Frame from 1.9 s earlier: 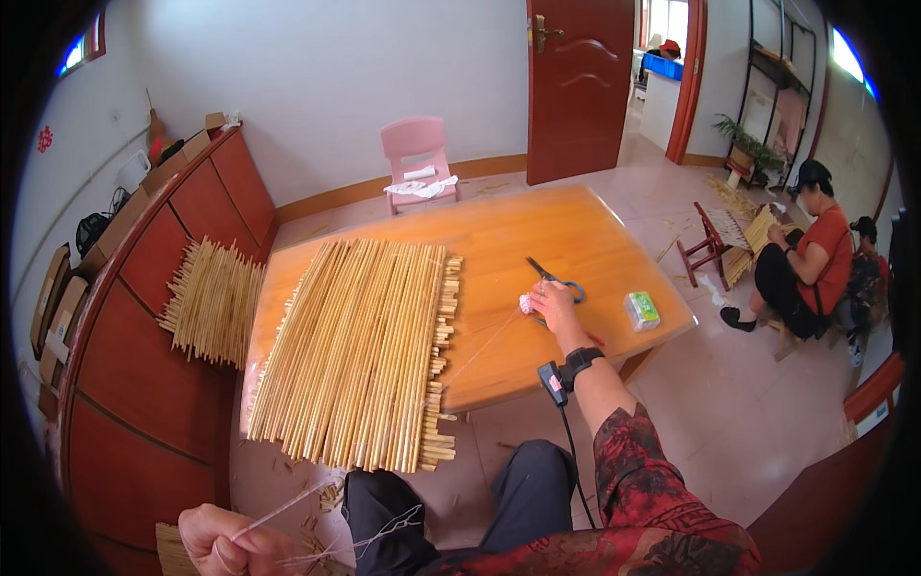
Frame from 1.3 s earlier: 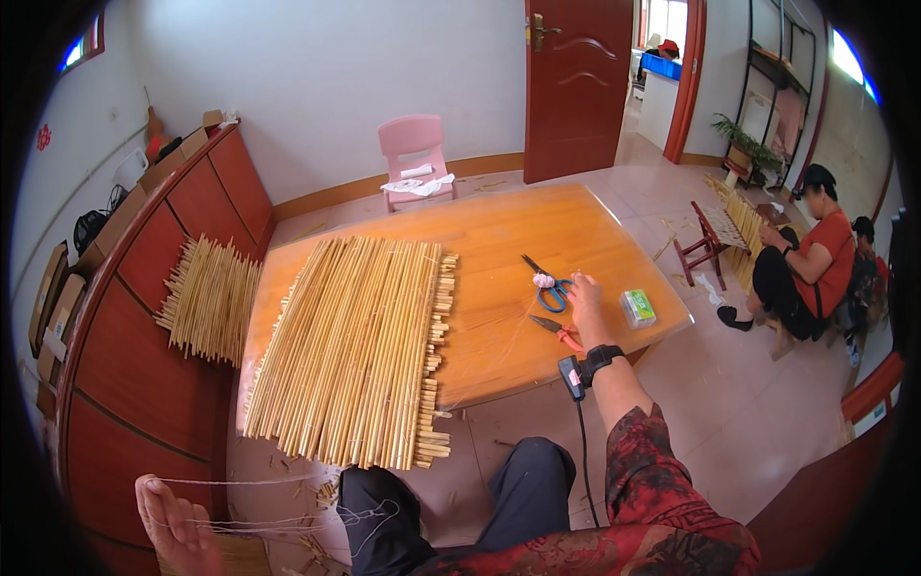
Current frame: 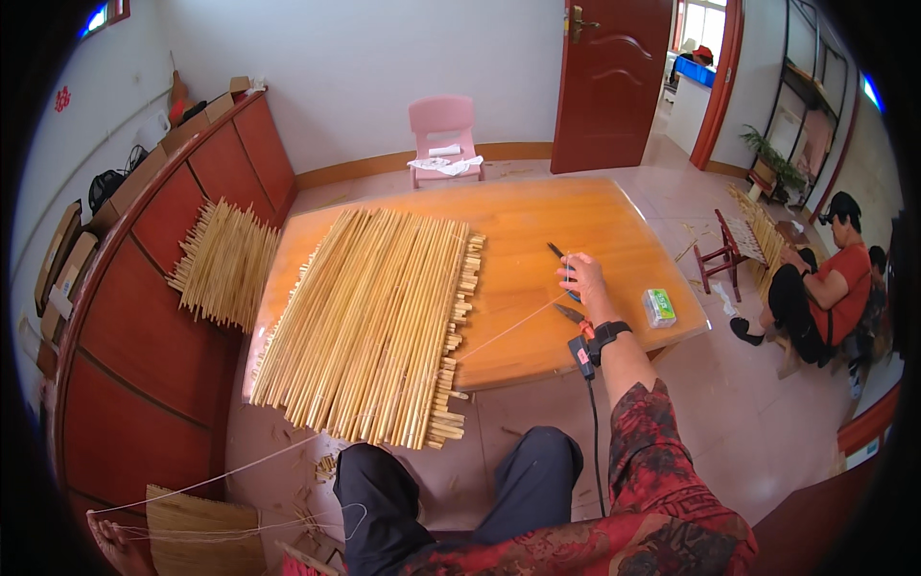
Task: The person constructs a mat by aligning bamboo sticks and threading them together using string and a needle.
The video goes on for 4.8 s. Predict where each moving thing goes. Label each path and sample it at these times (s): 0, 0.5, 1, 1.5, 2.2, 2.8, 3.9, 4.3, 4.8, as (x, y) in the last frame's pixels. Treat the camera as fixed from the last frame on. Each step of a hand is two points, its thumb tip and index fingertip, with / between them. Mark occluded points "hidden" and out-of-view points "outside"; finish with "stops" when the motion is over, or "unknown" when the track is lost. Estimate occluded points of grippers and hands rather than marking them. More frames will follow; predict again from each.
small ball of white string: (568, 272) (571, 268) (633, 401) hidden hidden (593, 291) (568, 292) stops
long piece of white string: (252, 497) (250, 513) (359, 487) (328, 473) (334, 477) (361, 485) (371, 518) (359, 512) (454, 513)
right hand: (569, 252)/(565, 255) (570, 252)/(566, 253) (697, 361)/(693, 359) (617, 489)/(613, 492) (568, 493)/(569, 493) (602, 291)/(600, 290) (362, 541)/(361, 542) (728, 356)/(719, 352) (834, 325)/(831, 315)

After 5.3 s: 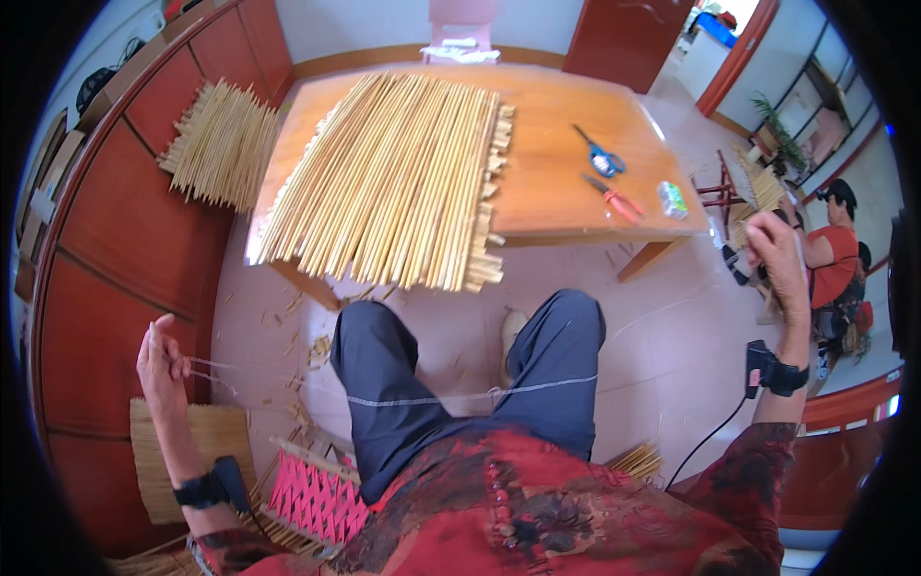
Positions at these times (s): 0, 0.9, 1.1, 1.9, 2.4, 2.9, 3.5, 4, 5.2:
long piece of white string: (489, 393) (555, 174) (555, 188) stops
short piece of white string: hidden (404, 362) (390, 383) (460, 392) (489, 331) (474, 385) (371, 381) hidden (466, 370)
metal sewing needle: hidden hidden hidden hidden hidden hidden (494, 379) (439, 305) (498, 331)
left hand: (149, 326)/(167, 318) (375, 347)/(405, 356) (405, 310)/(431, 319) (462, 286)/(472, 277) (327, 355)/(336, 346) (282, 381)/(292, 352) (488, 386)/(498, 377) (435, 325)/(445, 324) (451, 285)/(464, 274)
right hand: (754, 228)/(754, 238) (588, 73)/(587, 70) (611, 83)/(607, 84) (580, 351)/(579, 352) (748, 279)/(743, 281) (598, 363)/(590, 366) (509, 380)/(503, 380) (525, 271)/(511, 281) (519, 313)/(514, 319)

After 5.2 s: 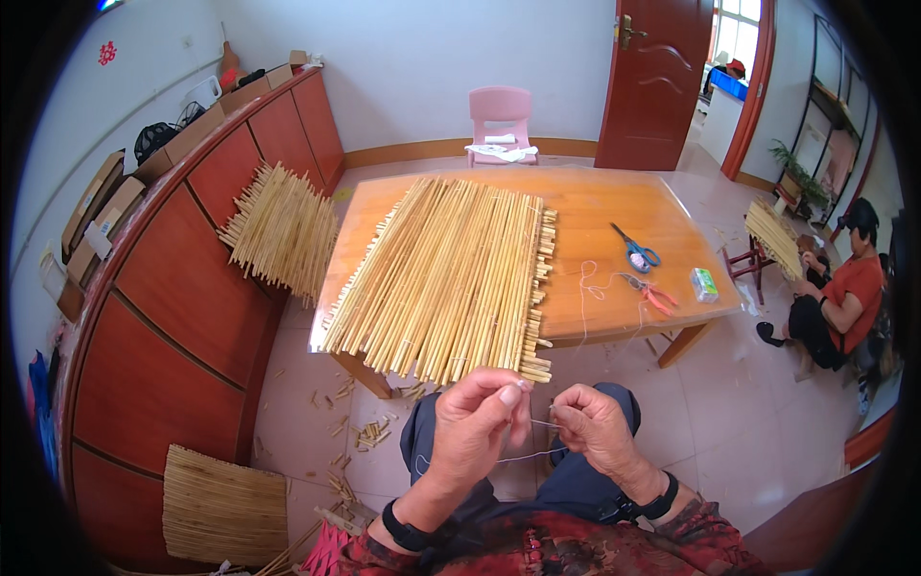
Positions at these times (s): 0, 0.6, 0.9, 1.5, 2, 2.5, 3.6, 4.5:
short piece of white string: (518, 456) (425, 469) (425, 465) (428, 467) (424, 466) (424, 464) (537, 413) (434, 462)
metal sewing needle: (544, 423) (579, 395) (561, 404) (567, 403) (550, 404) (543, 408) (563, 407) (559, 410)
left hand: (509, 391)/(519, 382) (543, 401)/(549, 404) (549, 409)/(559, 407) (545, 414)/(551, 412) (539, 411)/(539, 387) (532, 410)/(535, 407) (534, 432)/(541, 382) (550, 423)/(551, 418)
right hand: (562, 407)/(558, 412) (582, 400)/(585, 390) (567, 406)/(570, 393) (585, 390)/(585, 387) (561, 414)/(563, 377) (551, 418)/(550, 385) (570, 413)/(561, 399) (571, 414)/(574, 406)

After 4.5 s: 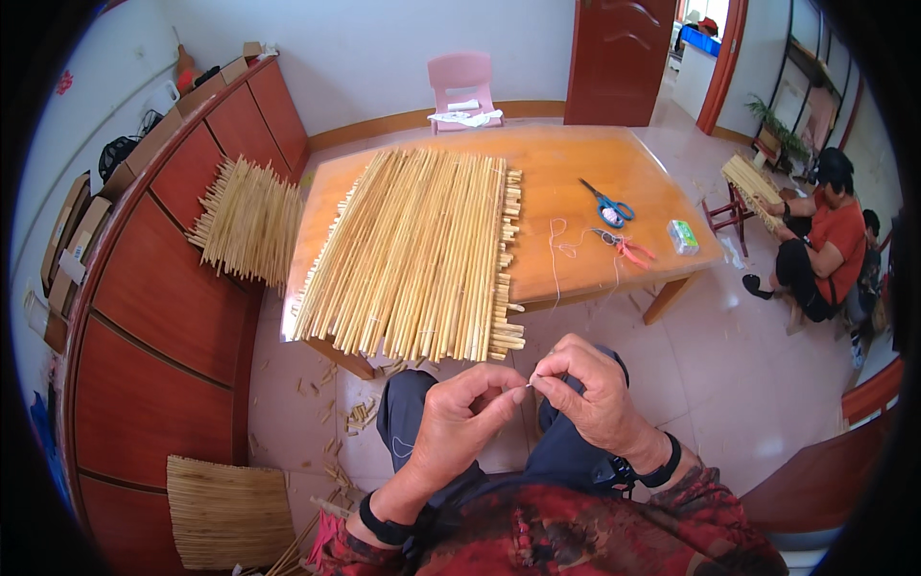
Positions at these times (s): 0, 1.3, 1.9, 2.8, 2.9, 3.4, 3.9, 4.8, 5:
short piece of white string: (401, 445) (479, 465) (479, 466) (530, 456) (550, 447) (603, 438) (565, 463) (578, 413) (569, 415)
metal sewing needle: (530, 383) hidden hidden hidden hidden hidden hidden (618, 371) (599, 366)
left hand: (521, 398)/(522, 392) outside outside outside outside (745, 562)/(735, 574) (634, 512)/(624, 521) (588, 385)/(594, 375) (576, 379)/(582, 369)
right hand: (543, 387)/(545, 378) (634, 520)/(638, 516) (700, 540)/(697, 538) (716, 540)/(689, 550) (717, 542)/(689, 550) (743, 508)/(719, 523) (682, 415)/(663, 426) (631, 349)/(622, 336) (605, 371)/(608, 333)

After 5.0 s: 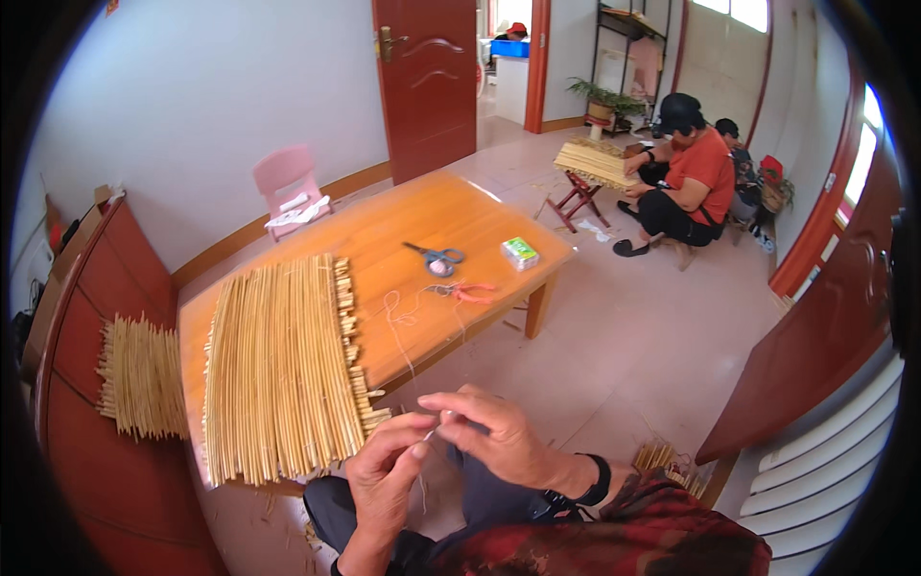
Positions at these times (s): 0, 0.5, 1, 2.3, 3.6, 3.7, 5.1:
short piece of white string: (423, 487) (429, 488) (423, 495) (341, 531) (380, 463) (378, 465) (347, 542)
metal sewing needle: (430, 435) hidden hidden (426, 471) (382, 454) (381, 455) (375, 463)
left hand: (417, 452)/(417, 442) (386, 449)/(388, 449) (369, 459)/(371, 458) (405, 461)/(408, 452) (376, 470)/(373, 460) (375, 472)/(372, 462) (372, 475)/(370, 477)
right hand: (437, 437)/(422, 404) (407, 452)/(389, 414) (389, 463)/(368, 428) (426, 417)/(401, 426) (396, 464)/(387, 459) (393, 466)/(385, 460) (388, 465)/(384, 465)

